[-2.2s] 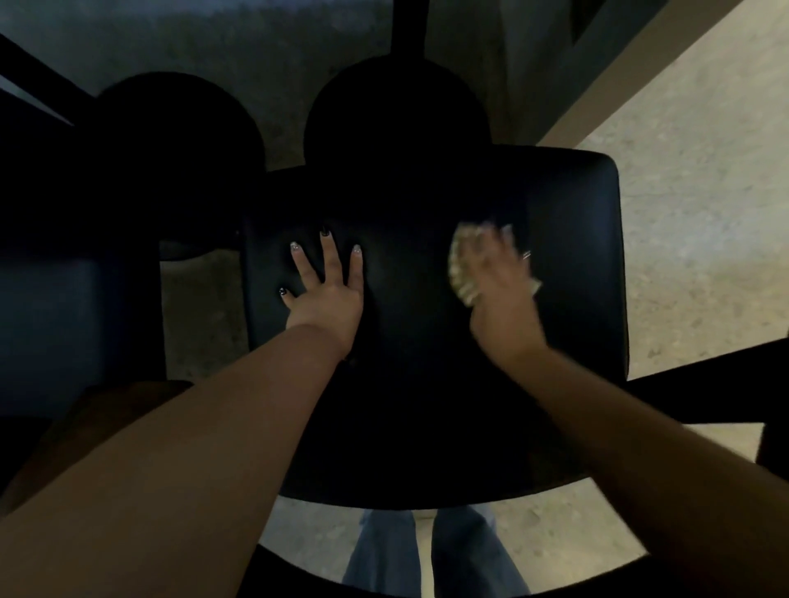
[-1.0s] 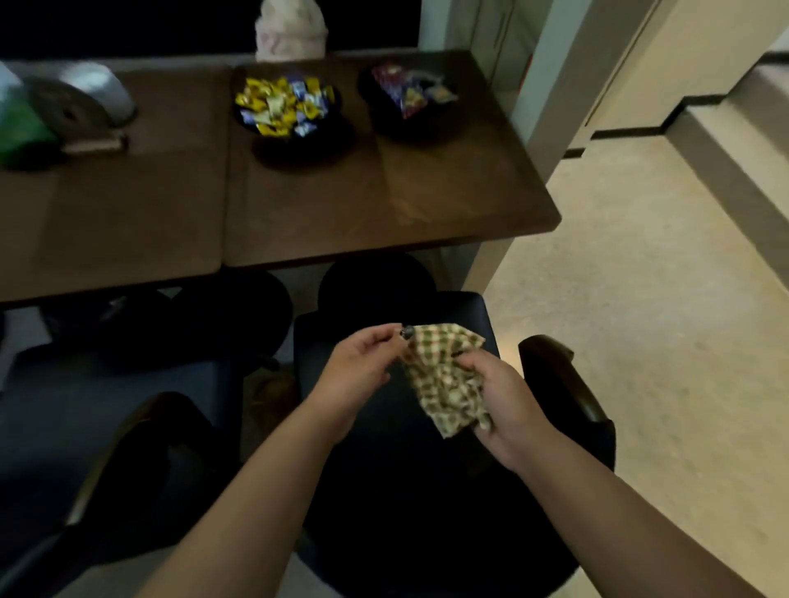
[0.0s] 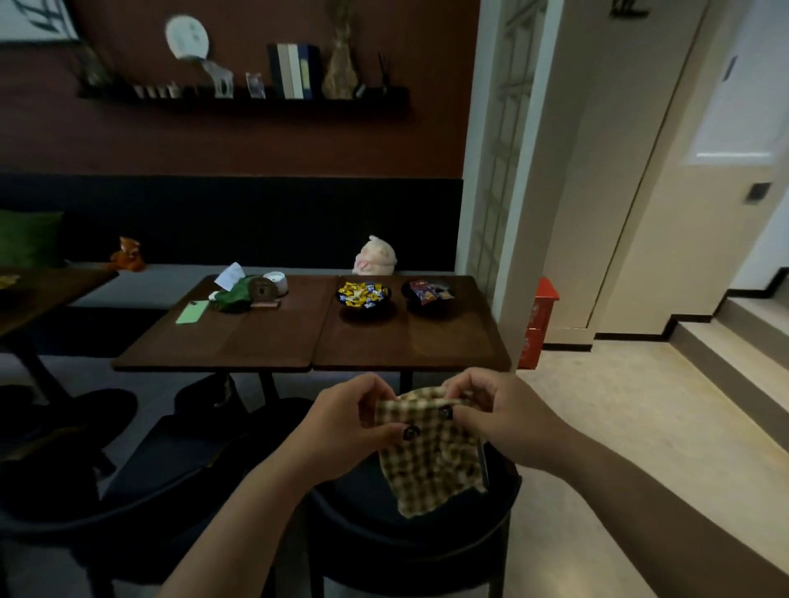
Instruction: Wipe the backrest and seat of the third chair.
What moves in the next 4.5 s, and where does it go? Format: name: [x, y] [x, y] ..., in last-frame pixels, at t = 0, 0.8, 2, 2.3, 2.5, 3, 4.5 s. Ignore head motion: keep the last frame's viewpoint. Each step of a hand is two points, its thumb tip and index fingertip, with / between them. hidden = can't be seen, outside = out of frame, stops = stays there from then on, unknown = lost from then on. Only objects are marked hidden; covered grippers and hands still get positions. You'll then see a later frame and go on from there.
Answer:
checkered cleaning cloth: [428, 450] outside [111, 495] [117, 498] [120, 493] [179, 466] [131, 508]
left hand: [407, 428]/[396, 408] outside [111, 498]/[118, 500] [118, 495]/[101, 516] [116, 494]/[102, 513] [113, 495]/[103, 511] [103, 513]/[111, 501]
right hand: [446, 407]/[442, 403] outside/[13, 525] [92, 518]/[115, 496] [113, 507]/[129, 492] [117, 500]/[132, 494] [187, 456]/[181, 477] [136, 506]/[136, 515]

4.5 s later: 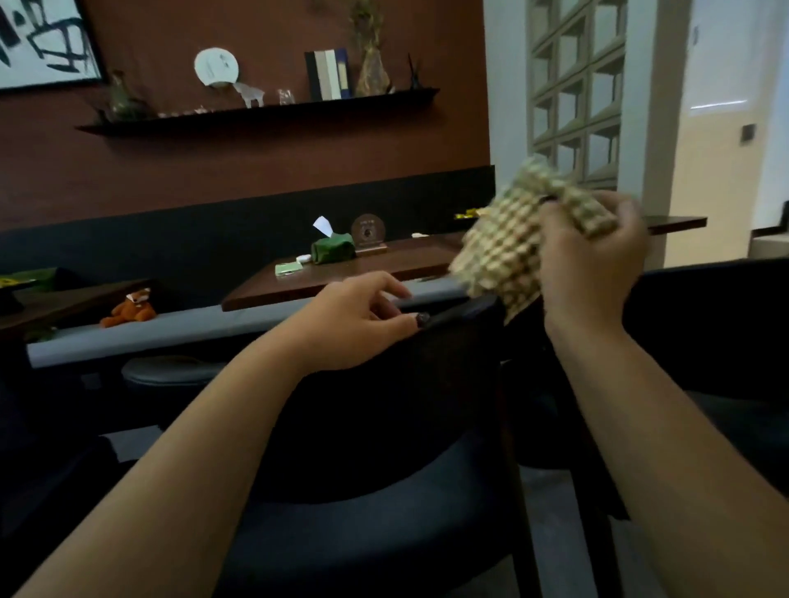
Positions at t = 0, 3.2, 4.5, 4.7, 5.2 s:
checkered cleaning cloth: [518, 237] [508, 361] [472, 366] [472, 342] [353, 428]
left hand: [417, 316]/[419, 301] [478, 300]/[452, 322] [427, 324]/[419, 321] [306, 336]/[281, 377] [234, 332]/[235, 388]
right hand: [552, 201]/[574, 196] [510, 362]/[498, 367] [466, 377]/[473, 354] [460, 342]/[479, 321] [333, 444]/[336, 436]

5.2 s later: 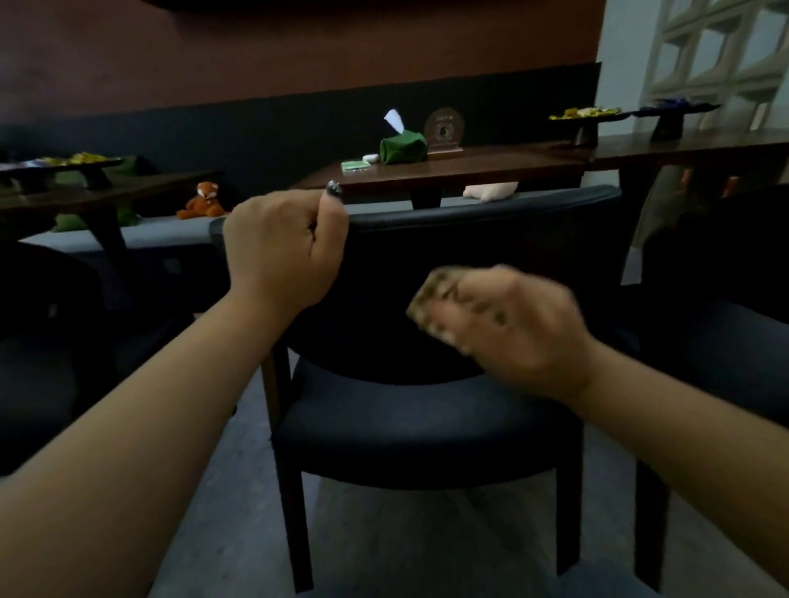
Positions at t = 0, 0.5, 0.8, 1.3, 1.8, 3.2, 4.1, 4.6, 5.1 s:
checkered cleaning cloth: [446, 302] [448, 288] [447, 376] [419, 380] [373, 367] [236, 308] [198, 349] [187, 231] [254, 243]
left hand: [326, 181]/[324, 243] [324, 184]/[316, 245] [324, 186]/[316, 245] [318, 189]/[304, 244] [257, 199]/[272, 231] [222, 303]/[237, 279] [209, 304]/[212, 332] [203, 233]/[219, 235] [308, 246]/[251, 199]
right hand: [425, 315]/[426, 310] [413, 316]/[393, 310] [430, 407]/[422, 392] [417, 412]/[419, 404] [370, 406]/[375, 401] [217, 253]/[219, 225] [259, 266]/[286, 263] [250, 259]/[285, 261] [284, 171]/[303, 218]

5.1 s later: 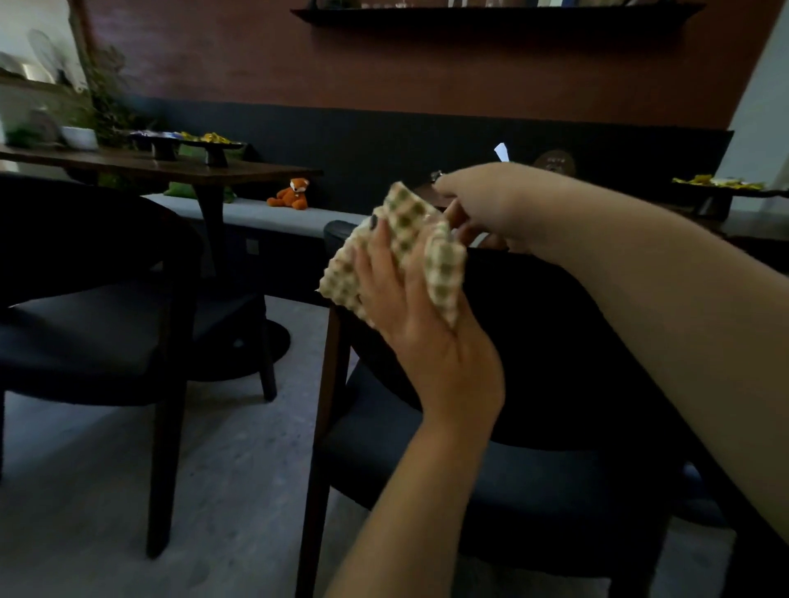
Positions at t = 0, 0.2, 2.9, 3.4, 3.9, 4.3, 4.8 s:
checkered cleaning cloth: [394, 256] [411, 274] hidden [257, 327] [333, 348] [319, 209] [408, 211]
left hand: [443, 271]/[409, 213] [454, 302]/[413, 251] unknown

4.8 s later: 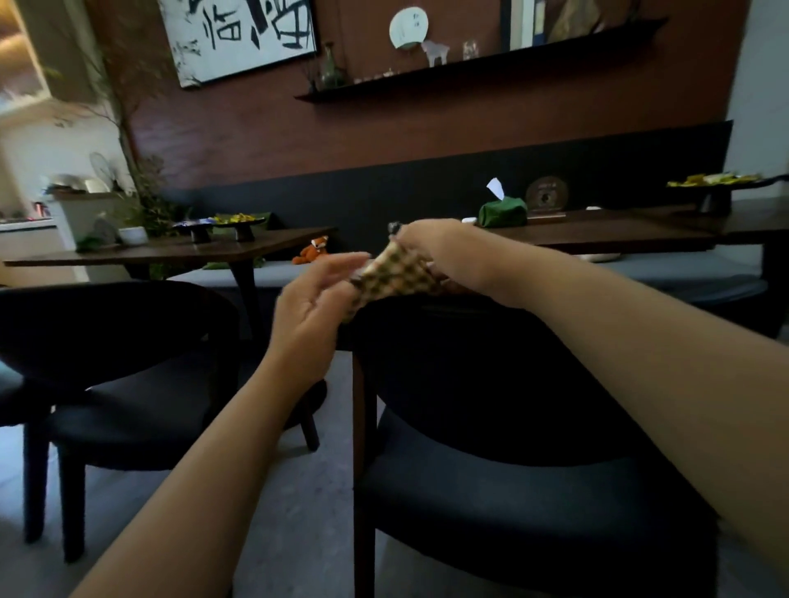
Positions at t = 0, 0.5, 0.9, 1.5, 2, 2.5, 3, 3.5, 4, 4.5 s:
checkered cleaning cloth: [392, 276] [380, 298] [543, 301] [760, 419] [473, 560] [441, 569] [468, 553] [460, 548] [385, 462] [448, 495]
left hand: [350, 278]/[372, 256] [352, 205]/[393, 226] [425, 262]/[437, 292] [459, 292]/[460, 272] [424, 501]/[432, 493] [416, 514]/[424, 516] [441, 530]/[458, 520] [401, 509]/[409, 510] [383, 534]/[383, 530] [437, 576]/[432, 561]
right hand: [383, 240]/[383, 263] [379, 289]/[385, 311] [577, 305]/[551, 314] [785, 445]/[761, 413] [482, 564]/[478, 534] [471, 549]/[469, 531] [476, 512]/[475, 508] [462, 529]/[469, 517] [375, 487]/[362, 460] [458, 522]/[428, 490]

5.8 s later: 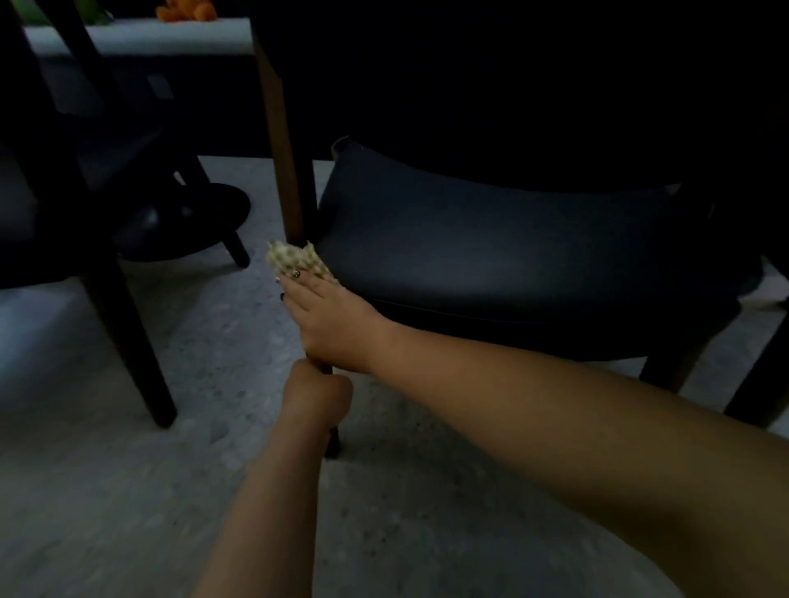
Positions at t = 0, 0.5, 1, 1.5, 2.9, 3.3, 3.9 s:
checkered cleaning cloth: [298, 264] [380, 300] [566, 319] [768, 310] [345, 215] [427, 231] [604, 257]
left hand: [328, 383]/[324, 372] [354, 359]/[329, 301] [440, 361]/[407, 322] [426, 361]/[435, 338] [348, 297]/[350, 297] [356, 306]/[359, 293] [412, 298]/[334, 313]
right hand: [316, 331]/[302, 316] [423, 354]/[397, 341] [603, 371]/[571, 355] [742, 326]/[773, 301] [330, 244]/[315, 222] [445, 261]/[394, 226] [630, 299]/[573, 250]

